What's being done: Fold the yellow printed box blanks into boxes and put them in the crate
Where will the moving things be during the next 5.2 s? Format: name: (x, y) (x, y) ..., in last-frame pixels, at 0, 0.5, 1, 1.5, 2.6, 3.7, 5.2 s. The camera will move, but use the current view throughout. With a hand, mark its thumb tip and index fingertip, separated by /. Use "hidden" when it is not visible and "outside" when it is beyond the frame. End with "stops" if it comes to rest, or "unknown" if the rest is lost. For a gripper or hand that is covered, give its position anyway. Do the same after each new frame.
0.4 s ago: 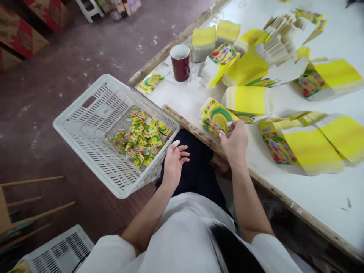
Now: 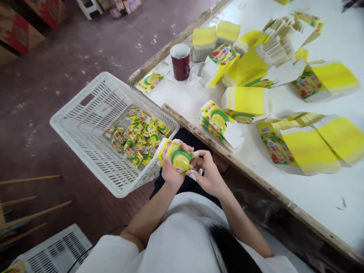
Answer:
yellow printed box blank: (177, 157) (192, 154) (203, 161) (199, 163) (197, 155) hidden hidden
yellow printed box blank: (220, 121) (220, 121) (220, 121) (220, 121) (220, 121) (180, 150) (202, 160)
left hand: (166, 153)/(182, 147) (185, 150)/(185, 146) (205, 178)/(200, 154) (197, 173)/(196, 150) (199, 167)/(194, 147) (174, 153)/(188, 142) (201, 174)/(196, 159)
right hand: (187, 172)/(192, 158) (208, 158)/(202, 155) (206, 163)/(221, 142) (200, 165)/(195, 147) (201, 163)/(206, 142) (197, 163)/(201, 153) (202, 170)/(195, 150)

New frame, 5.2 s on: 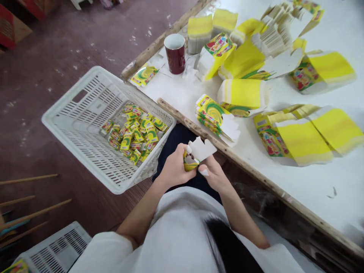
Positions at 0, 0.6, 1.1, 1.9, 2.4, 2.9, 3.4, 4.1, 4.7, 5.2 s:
yellow printed box blank: (216, 115) (216, 115) (216, 115) (212, 112) (169, 150) (171, 154) (191, 150) (195, 155) (192, 152) hidden
left hand: (196, 169)/(191, 153) (188, 165)/(190, 146) (189, 168)/(192, 149) (143, 139)/(157, 138) (166, 145)/(177, 143) (171, 146)/(174, 148) (168, 159)/(168, 130) (193, 167)/(192, 145) (193, 164)/(190, 144) (156, 140)/(165, 140)
right hand: (196, 164)/(190, 144) (200, 160)/(193, 155) (198, 166)/(193, 157) (218, 123)/(222, 120) (180, 167)/(188, 155) (179, 170)/(177, 157) (205, 152)/(193, 153) (194, 160)/(191, 139) (198, 162)/(192, 153) (218, 124)/(222, 119)

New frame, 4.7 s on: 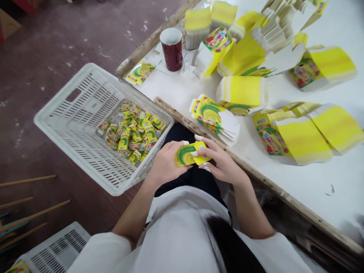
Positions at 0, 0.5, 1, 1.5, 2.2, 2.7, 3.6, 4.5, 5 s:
yellow printed box blank: (213, 114) (210, 112) (174, 147) (185, 153) (204, 152) (203, 156) (192, 153) (190, 154) hidden
left hand: (192, 165)/(188, 145) (154, 142)/(163, 141) (170, 149)/(178, 139) (176, 149)/(177, 147) (202, 166)/(197, 149) (194, 169)/(197, 148) (192, 161)/(189, 146) (191, 161)/(186, 146) (142, 138)/(160, 138)
right hand: (197, 164)/(191, 154) (217, 124)/(221, 119) (189, 157)/(195, 147) (198, 156)/(194, 152) (205, 144)/(216, 126) (198, 150)/(192, 136) (197, 158)/(190, 142) (191, 162)/(192, 139) (219, 125)/(223, 119)

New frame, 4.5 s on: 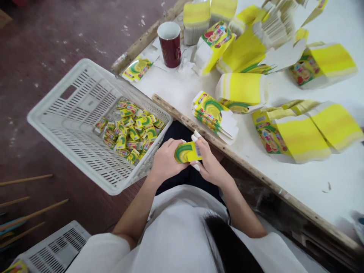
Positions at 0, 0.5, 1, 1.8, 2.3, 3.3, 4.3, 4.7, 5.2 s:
yellow printed box blank: (213, 112) (210, 110) (175, 141) (192, 148) (195, 151) (189, 156) (146, 135) hidden hidden
left hand: (190, 160)/(185, 145) (139, 137)/(159, 137) (163, 153)/(173, 135) (168, 155)/(162, 126) (193, 165)/(188, 149) (192, 164)/(192, 148) (160, 149)/(158, 137) (174, 146)/(175, 139) (185, 147)/(186, 142)
right hand: (189, 160)/(190, 138) (218, 123)/(222, 118) (193, 152)/(197, 144) (205, 151)/(196, 157) (199, 149)/(190, 142) (191, 163)/(184, 144) (202, 140)/(210, 124) (216, 124)/(217, 120) (215, 124)/(220, 117)

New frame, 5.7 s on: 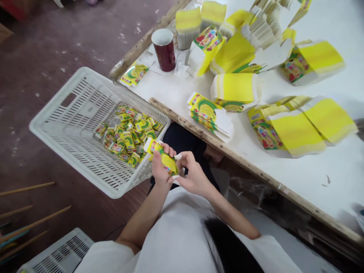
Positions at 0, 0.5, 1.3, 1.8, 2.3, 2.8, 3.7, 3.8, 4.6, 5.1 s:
yellow printed box blank: (162, 157) (179, 145) (190, 157) (185, 152) (185, 156) (181, 152) hidden hidden hidden hidden
yellow printed box blank: (209, 113) (209, 113) (209, 113) (209, 113) (209, 113) (209, 113) (203, 108) (204, 107) (165, 152) (159, 152)
left hand: (153, 151)/(164, 148) (169, 148)/(166, 138) (191, 170)/(187, 158) (186, 164)/(183, 146) (185, 166)/(183, 146) (184, 161)/(180, 144) (162, 141)/(168, 139) (170, 143)/(175, 138) (145, 152)/(165, 138) (137, 152)/(169, 144)
right hand: (171, 177)/(176, 162) (198, 151)/(194, 152) (183, 160)/(178, 146) (190, 157)/(187, 140) (185, 166)/(186, 144) (188, 159)/(178, 141) (206, 117)/(212, 114) (208, 117)/(214, 113) (178, 164)/(182, 163) (171, 170)/(175, 158)

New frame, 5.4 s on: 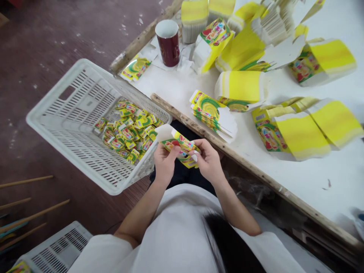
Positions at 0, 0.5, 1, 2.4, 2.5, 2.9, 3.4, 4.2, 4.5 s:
yellow printed box blank: (179, 146) (187, 153) (197, 153) hidden hidden hidden hidden hidden hidden
yellow printed box blank: (212, 111) (212, 111) (212, 111) (208, 107) (208, 105) (163, 150) (179, 152) (203, 154) (186, 154)
left hand: (176, 145)/(176, 143) (194, 176)/(184, 142) (192, 165)/(191, 148) (151, 137)/(166, 137) (157, 137)/(169, 137) (149, 148)/(172, 141) (174, 144)/(174, 143) (197, 166)/(196, 145) (192, 161)/(191, 147)
right hand: (187, 153)/(187, 148) (192, 161)/(187, 156) (193, 156)/(187, 136) (212, 120)/(216, 115) (211, 120)/(217, 115) (177, 167)/(183, 156) (188, 159)/(184, 153) (195, 149)/(193, 132) (188, 161)/(184, 140)

